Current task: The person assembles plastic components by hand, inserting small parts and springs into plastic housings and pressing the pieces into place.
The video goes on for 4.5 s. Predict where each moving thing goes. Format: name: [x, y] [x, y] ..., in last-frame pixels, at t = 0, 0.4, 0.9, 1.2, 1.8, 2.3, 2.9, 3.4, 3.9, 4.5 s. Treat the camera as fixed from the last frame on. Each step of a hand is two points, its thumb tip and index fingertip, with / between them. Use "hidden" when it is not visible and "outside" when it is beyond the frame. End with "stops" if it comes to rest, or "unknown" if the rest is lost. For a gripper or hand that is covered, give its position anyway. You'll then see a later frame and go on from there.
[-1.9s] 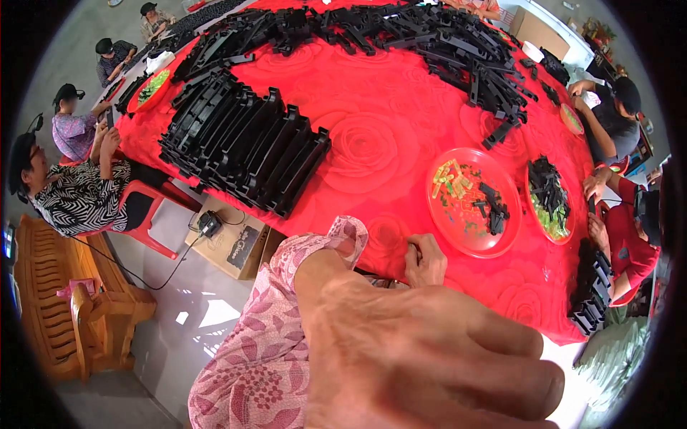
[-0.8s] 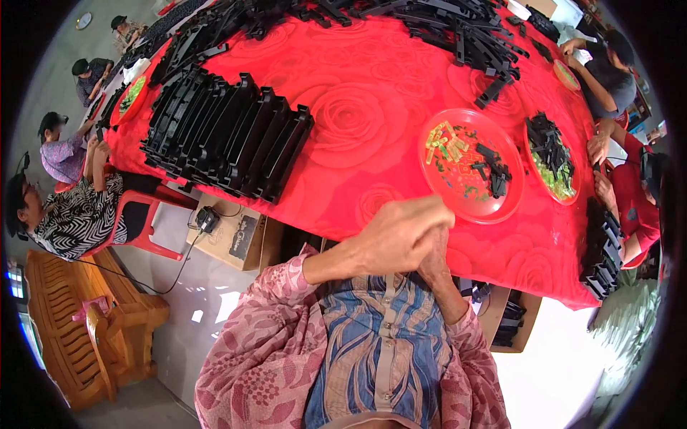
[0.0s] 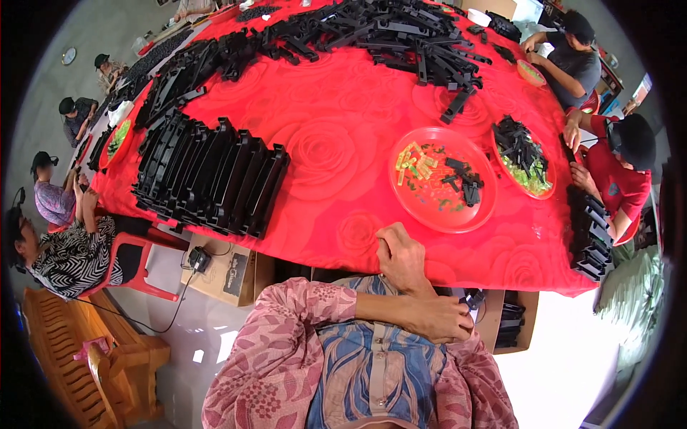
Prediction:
left hand: [448, 342]/[455, 337] [451, 346]/[454, 337] [456, 345]/[456, 336] [456, 348]/[462, 336] [455, 349]/[458, 335] [453, 351]/[465, 337] [462, 296]/[460, 298] [435, 308]/[438, 310] [435, 311]/[440, 315] [407, 124]/[410, 123]

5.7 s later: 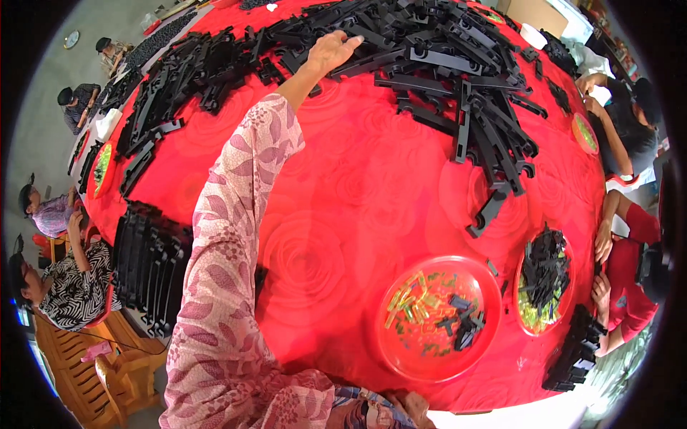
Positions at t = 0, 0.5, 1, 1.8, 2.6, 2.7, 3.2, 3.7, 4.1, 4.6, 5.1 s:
long black plastic housing: hidden hidden hidden hidden [366, 113] [362, 126] [357, 168] [349, 222] [359, 249] [364, 229] [334, 320]
bunch of black plastic housings: [370, 38] [403, 53] [422, 68] [417, 78] [420, 116] [415, 129] [401, 180] [377, 257] stops
left hand: [386, 51]/[369, 51] [418, 38]/[392, 16] [411, 37]/[396, 24] [403, 50]/[390, 39] [397, 116]/[393, 107] [390, 131]/[387, 122] unknown
right hand: [401, 394]/[402, 386] [417, 364]/[419, 355] [412, 369]/[414, 360] [408, 361]/[410, 351] [395, 395]/[397, 388] [394, 396]/[396, 388] [401, 384]/[403, 380] [403, 382]/[403, 381] [409, 381]/[409, 380] stops

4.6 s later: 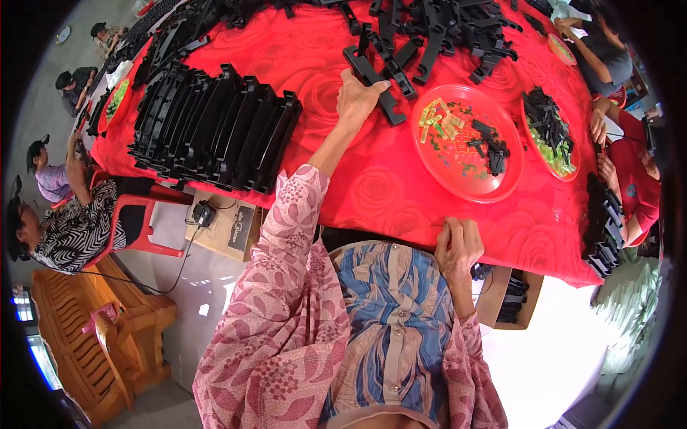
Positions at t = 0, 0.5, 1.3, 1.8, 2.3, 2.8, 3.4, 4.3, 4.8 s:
long black plastic housing: [375, 86] [368, 122] [384, 223] [408, 211] [389, 182] [393, 189] [411, 206] stops
small yellow-green vial: hidden hidden hidden hidden hidden [446, 129] [439, 206] [423, 213] [423, 215]
left hand: [385, 85]/[349, 78] [355, 115]/[385, 109] [383, 225]/[407, 201] [399, 197]/[415, 198] [375, 175]/[394, 172] [383, 184]/[398, 180] [399, 206]/[409, 202] [396, 210]/[406, 210] [400, 212]/[405, 213]
right hand: [448, 226]/[450, 220] [450, 225]/[452, 219] [450, 211]/[440, 198] [460, 172]/[461, 162] [447, 127]/[446, 123] [447, 150]/[447, 142] [441, 206]/[448, 192] [428, 216]/[433, 206] [426, 220]/[432, 211]

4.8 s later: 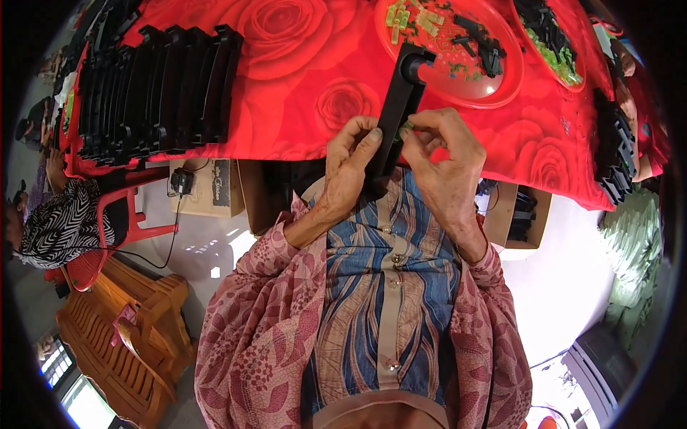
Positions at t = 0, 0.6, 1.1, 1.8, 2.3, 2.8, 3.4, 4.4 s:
long black plastic housing: [395, 120] [394, 123] [396, 124] [413, 143] [383, 168] [388, 168] [383, 175] [382, 180]
left hand: [376, 129]/[384, 129] [371, 132]/[383, 130] [376, 132]/[386, 131] [386, 171]/[398, 146] [359, 183]/[374, 171] [368, 177]/[367, 157] [371, 183]/[365, 168] [370, 190]/[371, 167]
right hand: [409, 134]/[415, 122] [408, 139]/[406, 123] [394, 154]/[398, 125] [445, 151]/[452, 133] [403, 178]/[398, 159] [403, 178]/[409, 163] [404, 186]/[398, 168] [396, 191]/[393, 172]

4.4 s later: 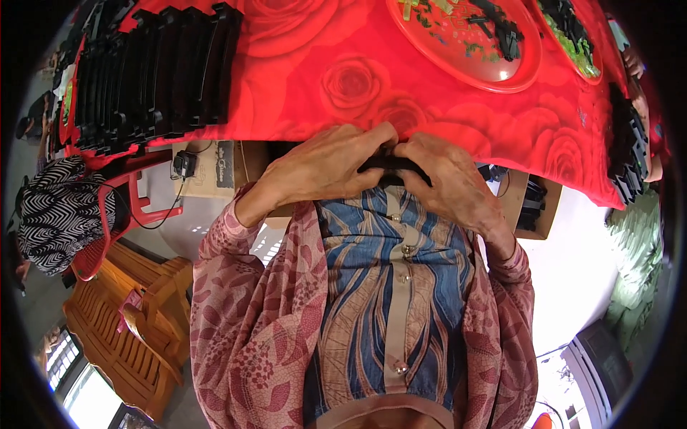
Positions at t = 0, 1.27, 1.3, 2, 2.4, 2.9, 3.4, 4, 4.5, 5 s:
long black plastic housing: [391, 163] [382, 155] [382, 155] [386, 100] [359, 87] [349, 88] [354, 85] [369, 93] [380, 117] [380, 137]
small yellow-green vial: hidden hidden hidden [377, 111] [369, 103] [358, 90] [365, 94] [377, 106] [385, 114] hidden
small black plastic strip: hidden hidden hidden hidden hidden hidden hidden [483, 30] [429, 107] [397, 127]
left hand: [378, 173]/[380, 149] [369, 165]/[386, 131] [368, 164]/[386, 130] [363, 117]/[367, 109] [335, 77]/[363, 87] [337, 77]/[373, 87] [338, 78]/[367, 79] [347, 85]/[373, 87] [355, 104]/[384, 111] [367, 145]/[386, 138]
right hand: [405, 176]/[403, 155] [399, 173]/[395, 152] [399, 174]/[396, 153] [491, 44]/[488, 33] [478, 45]/[468, 21] [483, 41]/[471, 25] [480, 36]/[473, 25] [494, 32]/[491, 18] [447, 105]/[449, 93] [417, 122]/[416, 121]

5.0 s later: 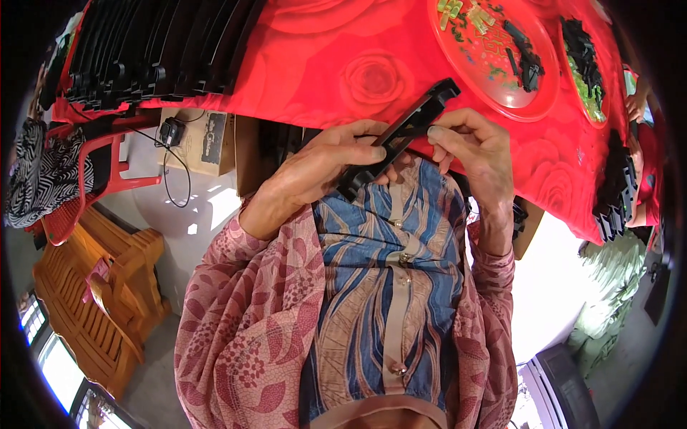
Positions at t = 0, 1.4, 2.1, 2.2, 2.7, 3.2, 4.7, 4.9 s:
long black plastic housing: [396, 138] [386, 138] [388, 137] [389, 137] [385, 137] [383, 135] [384, 140] [385, 141]
small black plastic strip: [413, 132] [378, 146] [380, 145] [380, 145] [376, 146] [378, 145] [371, 150] [372, 152]
left hand: [384, 144]/[400, 141] [356, 159]/[373, 144] [365, 151]/[361, 143] [356, 151]/[356, 138] [356, 154]/[361, 137] [364, 150]/[359, 138] [344, 163]/[366, 143] [347, 163]/[366, 140]
right hand: [435, 131]/[434, 129] [399, 138]/[406, 142] [399, 139]/[409, 141] [398, 140]/[408, 142] [398, 137]/[408, 138] [398, 139]/[409, 141] [391, 144]/[400, 147] [391, 145]/[401, 151]

